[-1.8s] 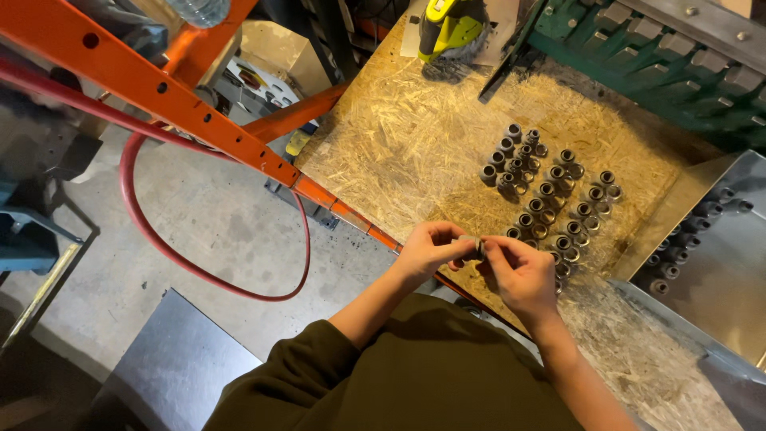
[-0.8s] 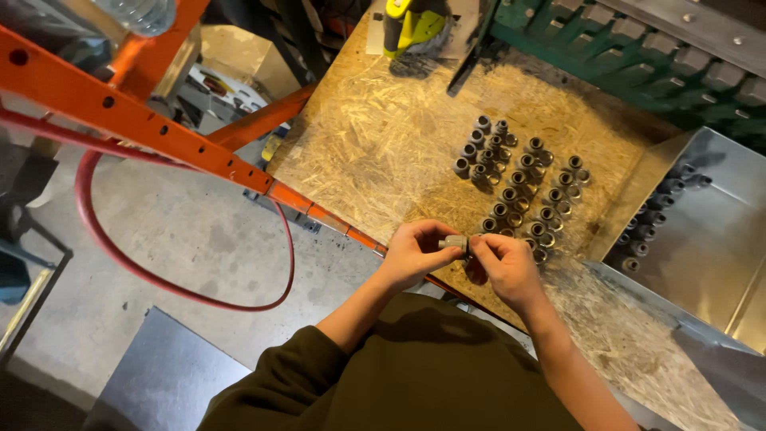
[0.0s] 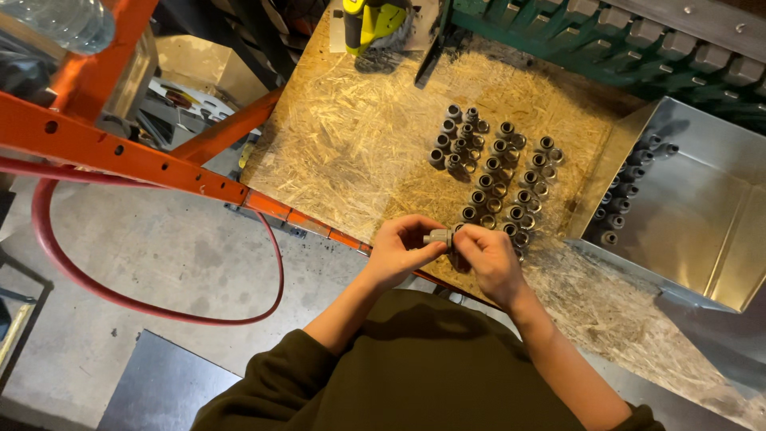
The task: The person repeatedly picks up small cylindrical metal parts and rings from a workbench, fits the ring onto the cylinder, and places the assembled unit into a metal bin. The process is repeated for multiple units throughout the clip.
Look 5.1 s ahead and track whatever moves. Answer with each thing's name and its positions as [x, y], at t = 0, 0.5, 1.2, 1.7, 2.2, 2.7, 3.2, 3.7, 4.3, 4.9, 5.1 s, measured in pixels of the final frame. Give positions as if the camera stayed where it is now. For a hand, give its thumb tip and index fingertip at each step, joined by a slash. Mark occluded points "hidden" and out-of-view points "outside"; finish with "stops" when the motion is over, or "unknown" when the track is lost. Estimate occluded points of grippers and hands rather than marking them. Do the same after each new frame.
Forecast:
cylindrical metal fitting: [439, 238] [443, 234] [457, 232] [462, 233] [460, 234] [457, 235] [483, 236] [500, 219] [706, 181] [670, 164] [662, 161]
left hand: [446, 246]/[445, 229] [447, 245]/[445, 228] [453, 245]/[451, 230] [457, 246]/[454, 230] [455, 246]/[453, 230] [453, 248]/[452, 229] [466, 252]/[466, 228] [475, 238]/[471, 223] [454, 230]/[459, 227] [430, 221]/[431, 218] [427, 209]/[428, 210]
right hand: [452, 237]/[451, 253] [452, 243]/[452, 243] [460, 237]/[456, 246] [465, 237]/[458, 244] [460, 236]/[457, 250] [462, 228]/[461, 260] [472, 228]/[467, 251] [479, 252]/[474, 220] [634, 196]/[656, 191] [631, 182]/[642, 172] [634, 184]/[646, 174]

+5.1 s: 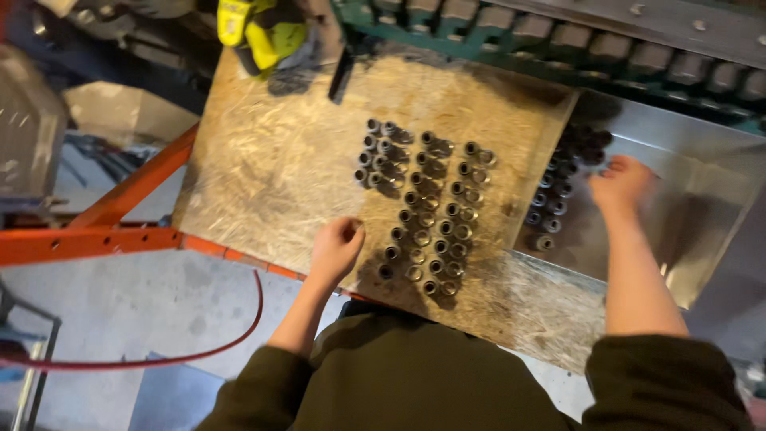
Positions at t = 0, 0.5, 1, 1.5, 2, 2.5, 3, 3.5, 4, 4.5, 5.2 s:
cylindrical metal sleeve: [360, 176] [355, 198] [311, 260] [319, 248] [332, 253] [349, 263] [348, 263] [346, 273] [345, 276] [351, 274] [353, 271]
cylindrical metal insert: [376, 180] [376, 180] [377, 188] [378, 195] [349, 256] [355, 267] [354, 267] [368, 266] [364, 271] hidden hidden
left hand: [363, 231]/[367, 230] [369, 202]/[362, 197] [339, 257]/[327, 257] [337, 250]/[326, 248] [346, 254]/[339, 234] [349, 253]/[352, 247] [358, 261]/[358, 242] [360, 283]/[358, 258] [357, 283]/[352, 258] [364, 281]/[360, 260] [362, 280]/[360, 254]
right hand: [586, 171]/[599, 158] [411, 218]/[404, 198] [389, 193]/[384, 175] [389, 200]/[388, 193] [350, 265]/[352, 244] [364, 270]/[345, 250] [354, 276]/[352, 252] [360, 271]/[368, 254] [372, 264]/[367, 279] [383, 257]/[377, 263] [384, 255]/[382, 257]

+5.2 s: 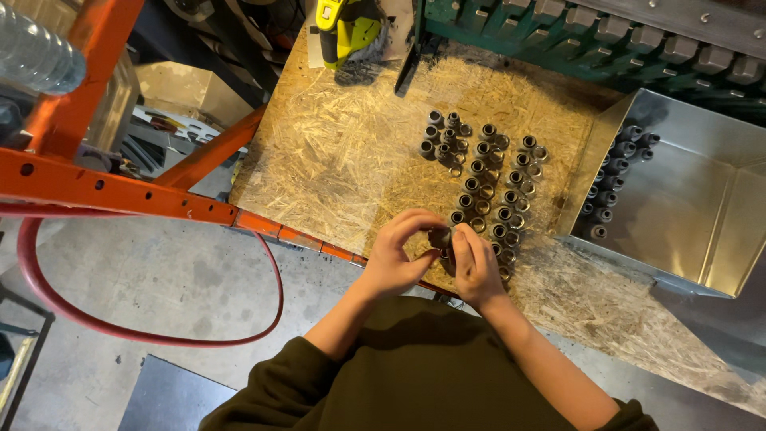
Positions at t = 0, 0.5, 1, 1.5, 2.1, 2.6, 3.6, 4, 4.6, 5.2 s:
cylindrical metal sleeve: [439, 238] [435, 238] [439, 238] [444, 238] [443, 234] [441, 233] [390, 221] [385, 217] [396, 217] [401, 248]
thin metal ring: [456, 170] [456, 170] [456, 170] [456, 170] [456, 170] [456, 170] hidden hidden [409, 207] [398, 248]
left hand: [445, 249]/[447, 222] [434, 227]/[437, 228] [450, 248]/[448, 226] [450, 250]/[452, 227] [445, 238]/[445, 222] [440, 235]/[444, 227] [391, 224]/[389, 212] [387, 221]/[384, 208] [397, 218]/[394, 206] [406, 230]/[409, 239]
right hand: [458, 231]/[448, 237] [447, 241]/[442, 222] [453, 236]/[445, 240] [460, 234]/[446, 228] [458, 236]/[448, 227] [454, 236]/[447, 233] [450, 184]/[454, 189] [455, 185]/[457, 193] [418, 225]/[419, 225] [421, 249]/[409, 245]

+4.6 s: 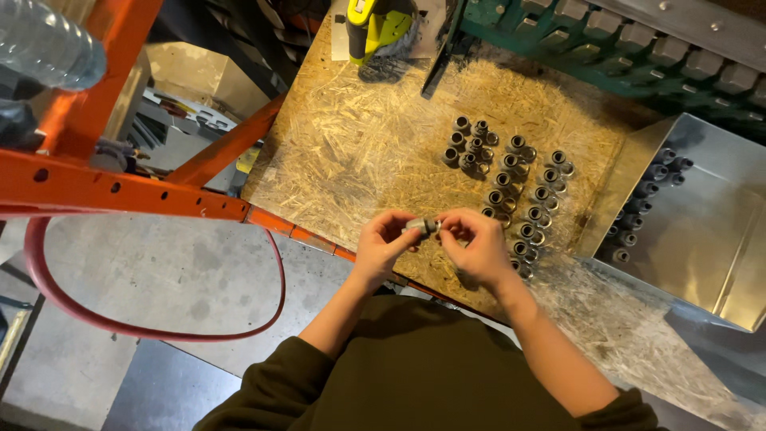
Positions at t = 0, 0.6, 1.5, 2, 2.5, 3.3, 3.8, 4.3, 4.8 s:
cylindrical metal sleeve: [418, 227] [423, 263] [454, 250] [468, 250] stops
thin metal ring: [438, 224] [435, 273] [475, 258] [490, 258] [492, 260] [491, 260] stops
left hand: [419, 229]/[416, 216] [428, 243]/[428, 250] [457, 252]/[455, 232] [473, 255]/[469, 243] stops
right hand: [440, 238]/[442, 238] [448, 269]/[438, 266] [467, 258]/[473, 245] [479, 260]/[486, 246] [490, 250]/[487, 274] [494, 252]/[490, 278] [491, 256]/[486, 274] [491, 255]/[486, 272] [483, 256]/[480, 272]

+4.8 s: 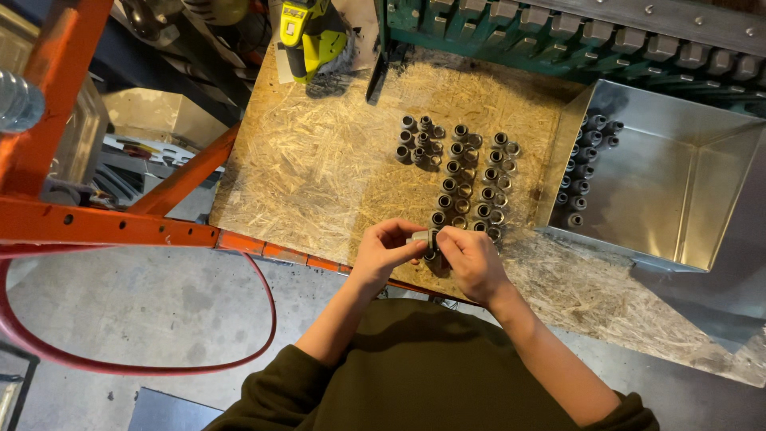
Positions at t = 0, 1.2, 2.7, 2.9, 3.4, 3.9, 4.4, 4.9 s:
cylindrical metal sleeve: [421, 239] [420, 243] [425, 245] [428, 245] [435, 242] [476, 235] [609, 170] [596, 165]
left hand: [427, 245]/[424, 231] [426, 247]/[424, 233] [430, 257]/[426, 228] [436, 259]/[431, 233] [442, 254]/[439, 230] [465, 241]/[465, 235] [439, 233]/[442, 228] [430, 235]/[433, 229]
right hand: [435, 237]/[436, 254] [432, 245]/[432, 247] [438, 234]/[437, 261] [440, 232]/[439, 262] [446, 237]/[442, 249] [478, 255]/[478, 228] [592, 177]/[607, 169] [587, 175]/[596, 163]

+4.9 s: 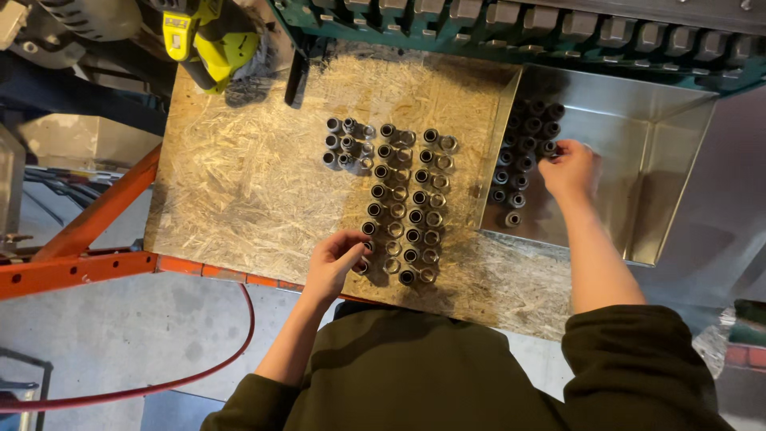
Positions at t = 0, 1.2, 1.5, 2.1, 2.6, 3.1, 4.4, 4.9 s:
cylindrical metal sleeve: [329, 158] [303, 232] [281, 252] [285, 236] [285, 239] [283, 240] [318, 271] [319, 279]
cylindrical metal insert: [345, 159] [349, 168] [339, 185] [320, 216] [306, 238] [305, 239] [339, 269] [354, 268]
left hand: [363, 246]/[368, 238] [322, 239]/[309, 226] [304, 256]/[288, 239] [311, 242]/[300, 225] [296, 231]/[294, 224] [292, 234]/[294, 228] [330, 258]/[336, 244] [338, 288]/[330, 255]
right hand: [543, 160]/[553, 145] [367, 181]/[352, 161] [365, 170]/[357, 160] [338, 222]/[326, 212] [315, 249]/[309, 228] [306, 250]/[307, 229] [348, 276]/[349, 252] [367, 264]/[358, 264]

